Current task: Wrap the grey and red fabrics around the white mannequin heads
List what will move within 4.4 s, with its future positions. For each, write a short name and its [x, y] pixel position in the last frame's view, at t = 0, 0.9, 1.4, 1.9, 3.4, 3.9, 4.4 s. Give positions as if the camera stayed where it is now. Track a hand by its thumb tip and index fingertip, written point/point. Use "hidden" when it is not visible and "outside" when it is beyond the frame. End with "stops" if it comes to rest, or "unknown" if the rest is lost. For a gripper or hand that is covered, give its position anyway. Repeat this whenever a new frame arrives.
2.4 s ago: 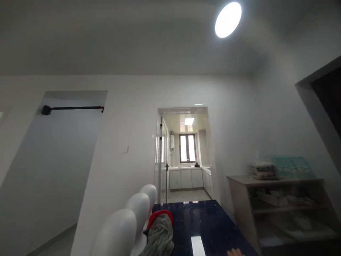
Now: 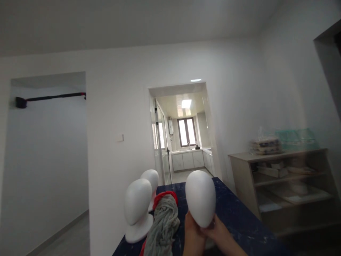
white mannequin head: [201, 203] [190, 190] [198, 191] stops
grey sheer fabric: [163, 227] [163, 227] [163, 227] [172, 218] [197, 230] [203, 230] [202, 233]
right hand: [204, 228]/[206, 211] [198, 214]/[203, 204] [224, 231]/[221, 219] [229, 231]/[223, 222] [214, 204]/[210, 203] [223, 208]/[222, 211] [223, 202]/[219, 206]

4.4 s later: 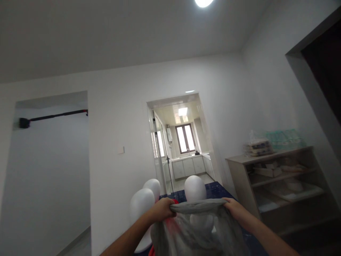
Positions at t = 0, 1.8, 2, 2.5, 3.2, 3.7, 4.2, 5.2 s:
grey sheer fabric: [199, 226] [177, 236] [197, 221] [202, 205] [206, 219] [205, 233] [226, 239] [204, 224]
left hand: [173, 216]/[173, 215] [157, 221]/[165, 215] [152, 217]/[154, 217] [154, 179]/[159, 175] [158, 215]/[159, 207] [158, 198]/[161, 200] [160, 241]/[164, 231] unknown

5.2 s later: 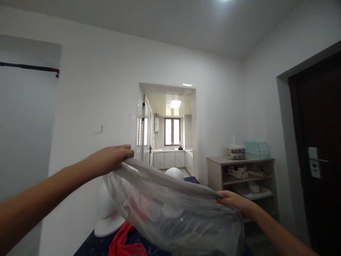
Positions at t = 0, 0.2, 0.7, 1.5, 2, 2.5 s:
grey sheer fabric: [178, 213] [173, 209] [180, 186] [215, 177] [189, 175] [178, 178]
right hand: [218, 201]/[214, 201] [214, 200]/[212, 203] [219, 185]/[221, 190] [215, 146]/[216, 156] [200, 217]/[195, 217] [180, 219]/[172, 208]

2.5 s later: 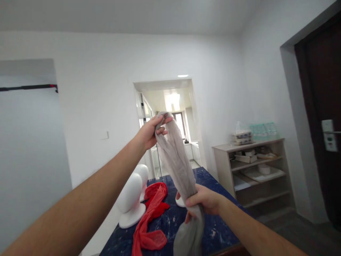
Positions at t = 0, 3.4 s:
grey sheer fabric: [181, 171] [207, 204]
left hand: [163, 116]/[167, 116] [188, 199]/[187, 197]
right hand: [188, 207]/[180, 197] [189, 200]/[187, 203]

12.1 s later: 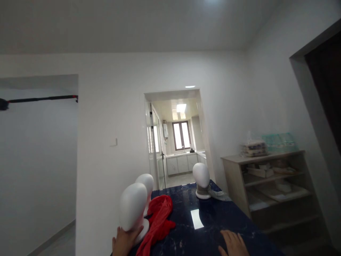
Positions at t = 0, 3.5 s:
white mannequin head: [133, 211] [189, 213]
red sheer fabric: [153, 229] outside
left hand: [142, 228]/[136, 221] outside/[182, 238]

